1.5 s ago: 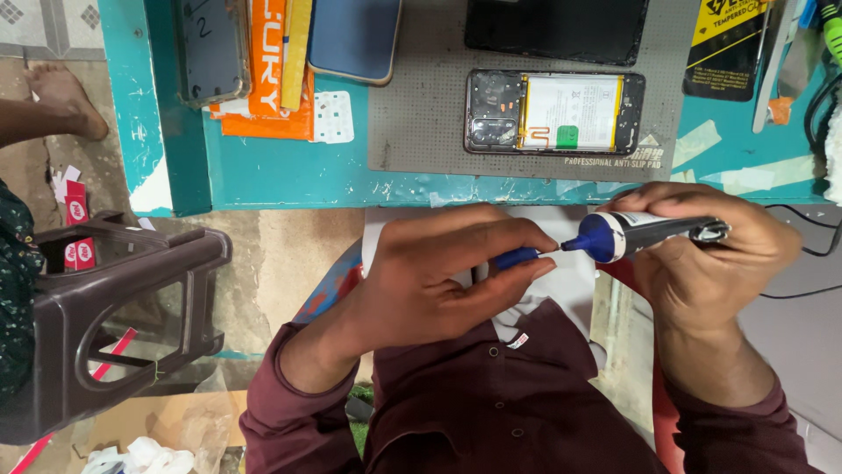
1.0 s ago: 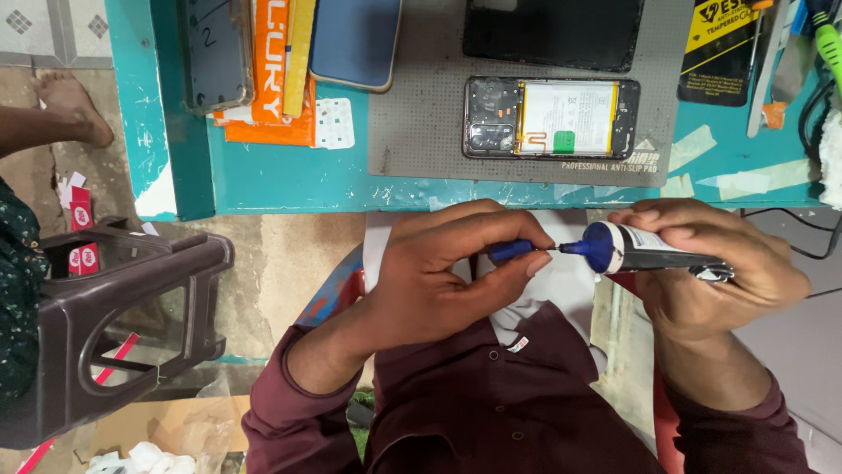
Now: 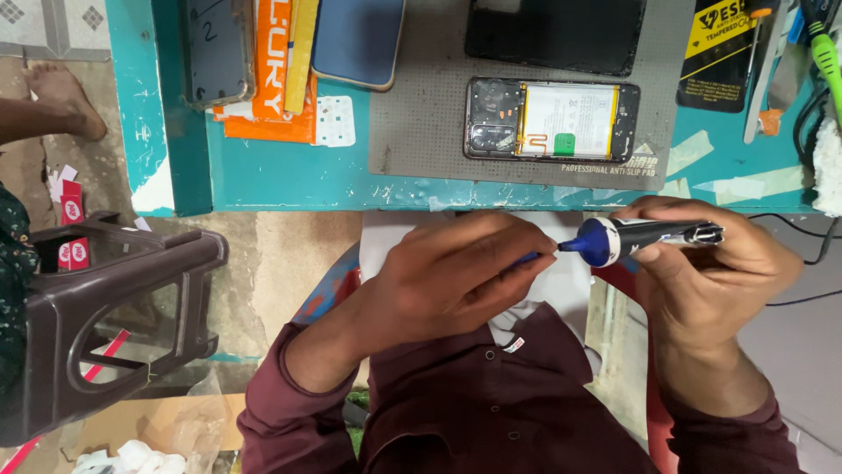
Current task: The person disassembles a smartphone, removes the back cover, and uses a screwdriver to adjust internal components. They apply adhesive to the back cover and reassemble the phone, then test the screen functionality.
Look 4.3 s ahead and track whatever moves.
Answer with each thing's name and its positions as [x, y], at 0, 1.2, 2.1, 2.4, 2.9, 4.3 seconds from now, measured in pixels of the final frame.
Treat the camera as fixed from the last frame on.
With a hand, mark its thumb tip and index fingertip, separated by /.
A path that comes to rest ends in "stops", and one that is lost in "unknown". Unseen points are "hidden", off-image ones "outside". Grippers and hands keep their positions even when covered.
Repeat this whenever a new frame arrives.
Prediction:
blue and black glue tube: [642, 238] [605, 209] [561, 210] [543, 220] outside outside
small blue glue cap: [529, 258] [548, 216] [507, 219] [495, 220] outside outside
left hand: [544, 265]/[546, 237] [538, 239]/[549, 206] [488, 241]/[510, 207] [478, 241]/[476, 220] [473, 132]/[458, 77] [468, 67]/outside
right hand: [645, 234]/[656, 209] [609, 213]/[617, 192] [563, 217]/[566, 191] [550, 222]/[556, 196] outside [653, 38]/outside

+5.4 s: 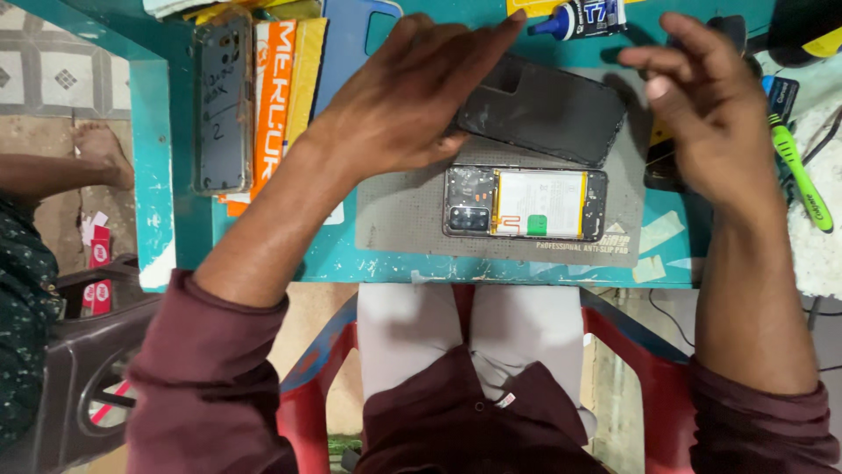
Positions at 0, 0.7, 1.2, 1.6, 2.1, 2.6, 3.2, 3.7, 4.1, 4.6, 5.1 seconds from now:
phone back cover, pink outside and black inside: [539, 111] [611, 253] [594, 277] [532, 203] [522, 205] stops
left hand: [456, 134]/[507, 23] [487, 267]/[605, 308] [454, 296]/[530, 302] [438, 258]/[427, 181] [461, 254]/[451, 159] [456, 245]/[459, 176] [456, 242]/[457, 187] stops
right hand: [651, 84]/[667, 20] [794, 230]/[638, 228] [660, 308]/[599, 255] [566, 256]/[566, 189] [554, 251]/[550, 183] [556, 255]/[544, 208] [549, 248]/[534, 207] [543, 240]/[535, 210] [512, 218]/[502, 191] [514, 223]/[518, 173] [512, 221]/[519, 170]

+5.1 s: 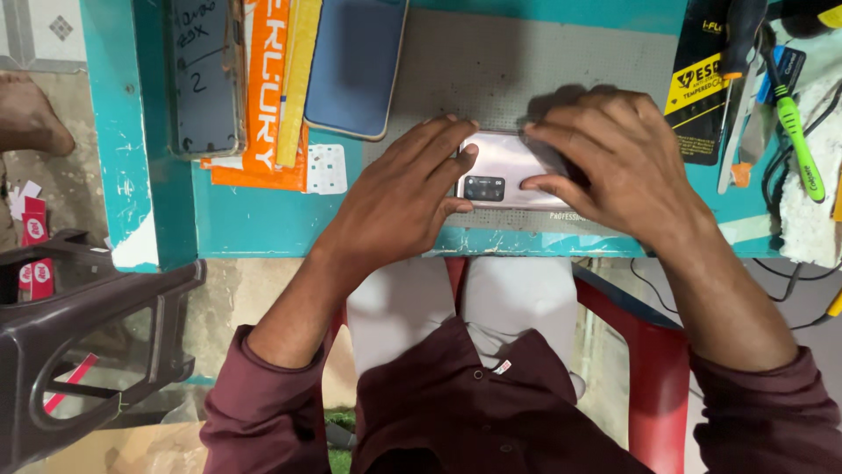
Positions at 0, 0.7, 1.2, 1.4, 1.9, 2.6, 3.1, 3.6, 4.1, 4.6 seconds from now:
phone back cover, pink outside and black inside: [533, 171] [534, 168] [541, 167] [552, 154] hidden hidden hidden hidden hidden hidden
smartphone: [533, 172] [534, 169] [537, 166] [545, 161] [557, 138] [580, 109] [560, 121] [541, 140] [531, 99] [590, 145]
left hand: [470, 211]/[469, 154] [471, 207]/[469, 153] [480, 209]/[467, 141] [484, 183]/[478, 136] [456, 151]/[501, 126] [478, 122]/[495, 100] [462, 146]/[473, 127] [469, 162]/[481, 155] [473, 167]/[486, 155] [488, 185]/[504, 160]
right hand: [526, 187]/[535, 132] [566, 207]/[562, 196] [581, 203]/[580, 186] [602, 183]/[607, 170] [619, 159]/[636, 135] [715, 95]/[716, 83] [699, 140]/[719, 118] [625, 171]/[641, 157] [563, 167]/[579, 146] [587, 190]/[598, 194]

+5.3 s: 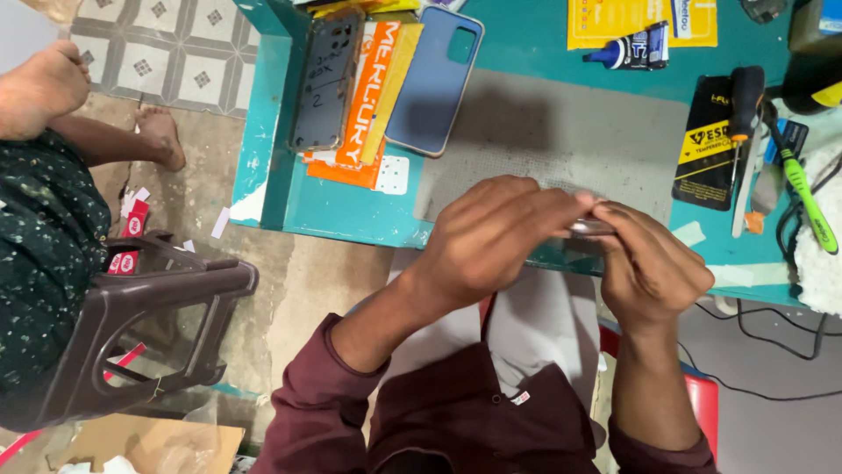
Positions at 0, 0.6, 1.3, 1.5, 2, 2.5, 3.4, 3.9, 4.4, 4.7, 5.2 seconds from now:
smartphone: [584, 224] [606, 232] [619, 226] [620, 225] [624, 198] [618, 206] [600, 203] [615, 204] [594, 181] [637, 154] [648, 162]
left hand: [548, 220]/[574, 197] [591, 238]/[618, 217] [588, 221]/[616, 208] [569, 209]/[599, 198] [551, 183]/[577, 169] [568, 227]/[577, 206] [559, 230]/[566, 206] [566, 236]/[573, 207] [553, 214]/[556, 184] [558, 222]/[564, 186] [550, 222]/[556, 192]
right hand: [599, 211]/[606, 200] [618, 230]/[642, 202] [633, 242]/[653, 238] [638, 247]/[661, 238] [674, 226]/[719, 186] [694, 198]/[594, 162] [664, 199]/[567, 163] [674, 200]/[577, 169] [618, 234]/[588, 207] [638, 214]/[614, 187] [647, 214]/[621, 184]

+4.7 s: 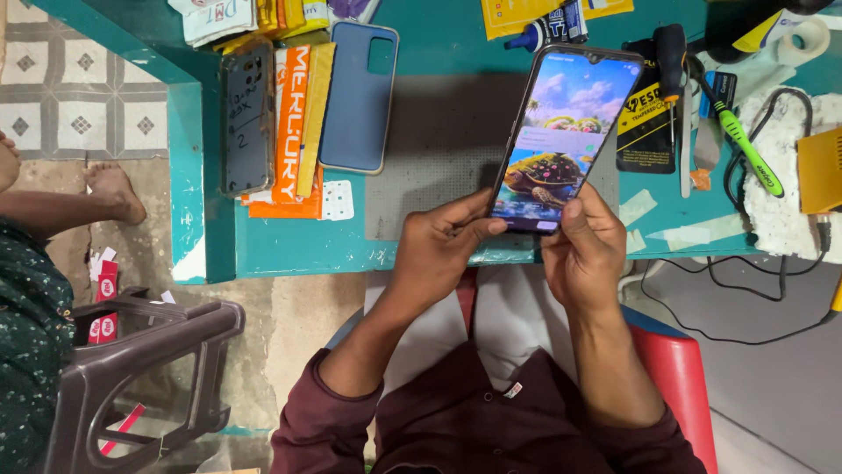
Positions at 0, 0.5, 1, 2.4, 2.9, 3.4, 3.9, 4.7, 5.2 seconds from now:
smartphone: [563, 141] [576, 146] [576, 138] [581, 142] [583, 151] [571, 161] [579, 158] [580, 161] [580, 170]
left hand: [499, 221]/[500, 183] [493, 220]/[495, 189] [492, 215]/[502, 197] [493, 222]/[501, 205] [507, 226]/[517, 215] [510, 226]/[519, 217] [510, 228]/[520, 218] [514, 228]/[526, 223] [465, 224]/[470, 207]
right hand: [575, 199]/[551, 175] [583, 198]/[558, 171] [577, 205]/[561, 158] [620, 201]/[548, 152] [636, 174]/[534, 149] [631, 183]/[538, 145] [641, 176]/[537, 148] [647, 172]/[535, 155] [643, 178]/[528, 164]

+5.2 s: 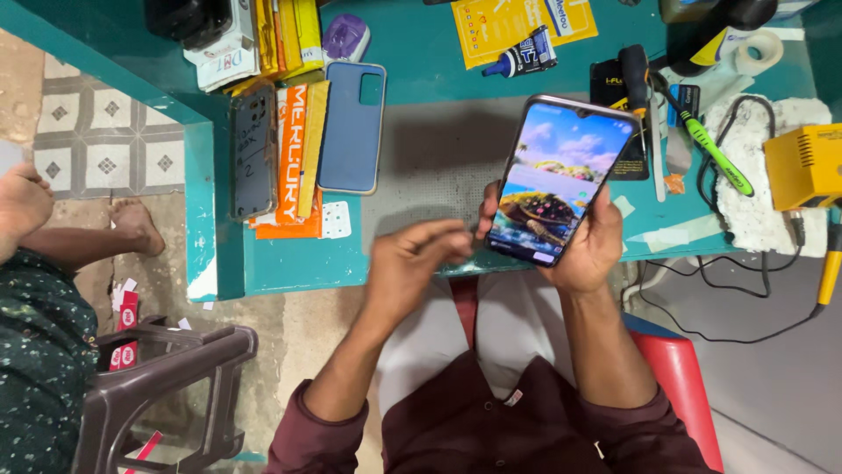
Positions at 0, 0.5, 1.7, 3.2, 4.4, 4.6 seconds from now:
smartphone: [558, 182] [502, 250] [481, 194] [436, 231] [459, 185] [452, 185]
left hand: [460, 237]/[464, 222] [480, 196]/[495, 176] [483, 216]/[480, 200] [374, 271]/[388, 251] [359, 189]/[371, 163] [363, 188]/[377, 165]
right hand: [614, 186]/[512, 179] [569, 236]/[471, 236] [514, 202]/[525, 185] [500, 209]/[521, 189] [522, 204]/[526, 210] [510, 212]/[509, 205]

